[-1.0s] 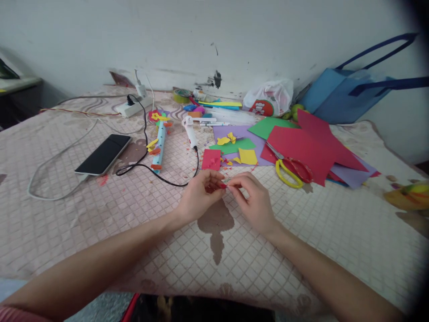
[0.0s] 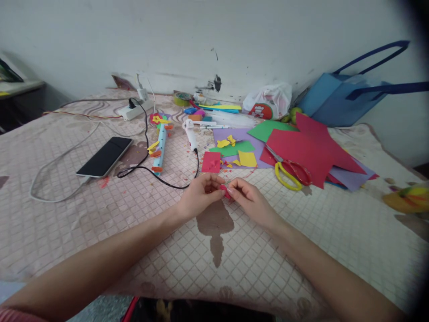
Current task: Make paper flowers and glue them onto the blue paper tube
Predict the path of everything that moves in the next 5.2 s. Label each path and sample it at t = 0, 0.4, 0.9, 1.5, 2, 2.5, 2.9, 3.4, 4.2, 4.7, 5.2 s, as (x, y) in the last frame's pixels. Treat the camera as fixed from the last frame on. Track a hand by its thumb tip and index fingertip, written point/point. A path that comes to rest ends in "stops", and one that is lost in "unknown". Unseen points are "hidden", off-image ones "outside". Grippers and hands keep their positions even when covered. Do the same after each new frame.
small red paper flower: (225, 191) (225, 193) (226, 195) (225, 192) (223, 193) (222, 191) (222, 193) (221, 187) (219, 189) (203, 177) (191, 174)
left hand: (228, 192)/(224, 185) (226, 189)/(224, 185) (229, 188)/(224, 187) (227, 189)/(222, 185) (228, 191)/(222, 187) (223, 188)/(220, 187) (222, 193)/(222, 191) (224, 191)/(222, 184) (218, 192)/(223, 181) (202, 174)/(202, 173) (187, 176)/(190, 175)
right hand: (229, 189)/(230, 195) (229, 188)/(229, 197) (229, 190)/(231, 196) (229, 188)/(228, 196) (226, 189)/(226, 198) (226, 193)/(227, 196) (226, 193)/(226, 196) (228, 190)/(224, 188) (225, 188)/(224, 195) (206, 174)/(209, 182) (192, 172)/(194, 176)

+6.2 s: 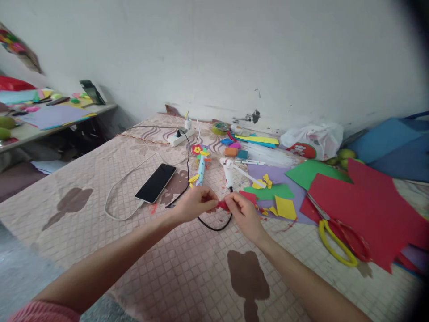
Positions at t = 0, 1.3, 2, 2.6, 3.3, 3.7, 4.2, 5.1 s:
small red paper flower: (223, 205) (201, 175) (199, 170) (200, 171) (190, 158) (195, 158) stops
white hot glue gun: (228, 171) (230, 165) (231, 171) (229, 175) (235, 163) (231, 166) stops
left hand: (220, 204)/(217, 205) (197, 175)/(198, 176) (192, 175)/(198, 173) (194, 177)/(200, 175) (190, 160)/(187, 161) (197, 159)/(193, 161) stops
right hand: (226, 199)/(225, 208) (224, 172)/(226, 172) (228, 180)/(235, 194) (227, 184)/(237, 196) (231, 169)/(234, 176) (228, 172)/(228, 170) stops

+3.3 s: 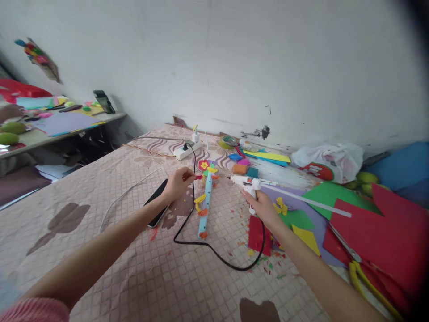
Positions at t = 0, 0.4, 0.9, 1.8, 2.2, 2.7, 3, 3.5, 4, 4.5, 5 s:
left hand: (197, 179)/(195, 179) (205, 176)/(200, 177) (204, 178)/(200, 179) (204, 178)/(200, 178) (198, 170)/(196, 170) (202, 181)/(199, 184) (206, 181)/(199, 184) (202, 180)/(197, 182) (193, 189)/(190, 193) (205, 208)/(195, 219) (316, 318)/(303, 311)
right hand: (244, 192)/(245, 199) (239, 194)/(238, 190) (239, 195)/(238, 193) (239, 195)/(238, 192) (239, 196)/(239, 193) (239, 197)/(239, 192) (239, 197)/(238, 192) (239, 197)/(239, 194) (240, 199)/(241, 190) (275, 226)/(274, 214) (328, 289)/(312, 279)

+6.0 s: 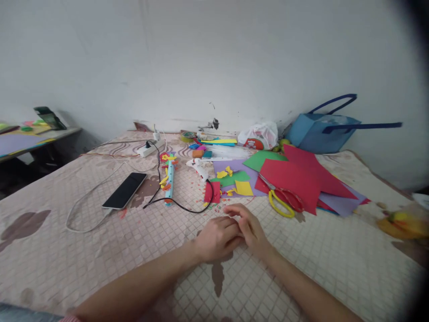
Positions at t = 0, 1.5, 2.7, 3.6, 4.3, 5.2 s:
left hand: (242, 239)/(242, 238) (240, 243)/(231, 249) (235, 237)/(226, 245) (241, 247)/(232, 247) (238, 242)/(232, 245) (237, 235)/(229, 243)
right hand: (239, 218)/(227, 211) (246, 228)/(248, 234) (250, 212)/(244, 211) (263, 188)/(261, 189) (276, 198)/(280, 194) (311, 180)/(317, 180)

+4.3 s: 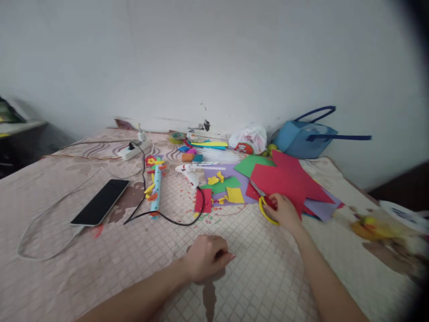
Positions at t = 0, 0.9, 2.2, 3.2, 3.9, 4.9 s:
large red paper sheet: (279, 182) (279, 182) (269, 169) (270, 174) (270, 174) (271, 170)
left hand: (231, 257)/(225, 260) (229, 250)/(222, 259) (227, 250)/(221, 259) (231, 249)/(223, 257) (275, 214)/(273, 213) (279, 188)/(279, 188)
right hand: (266, 205)/(270, 201) (299, 187)/(303, 187) (270, 183)/(275, 183) (287, 201)/(282, 201) (298, 203)/(290, 202) (299, 201)/(291, 197)

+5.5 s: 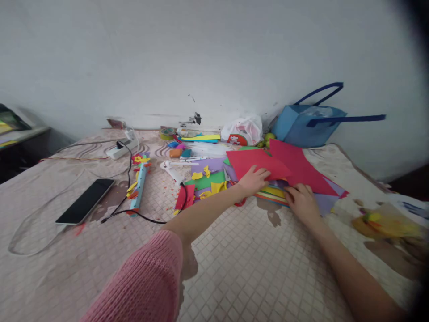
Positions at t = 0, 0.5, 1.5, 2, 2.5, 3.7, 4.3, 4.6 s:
left hand: (264, 185)/(266, 185) (263, 182)/(265, 183) (257, 192)/(264, 185) (259, 187)/(267, 184) stops
right hand: (284, 192)/(281, 190) (286, 191)/(281, 187) (282, 198)/(279, 197) (279, 200)/(273, 199) (278, 199)/(272, 197) (276, 199)/(270, 197) stops

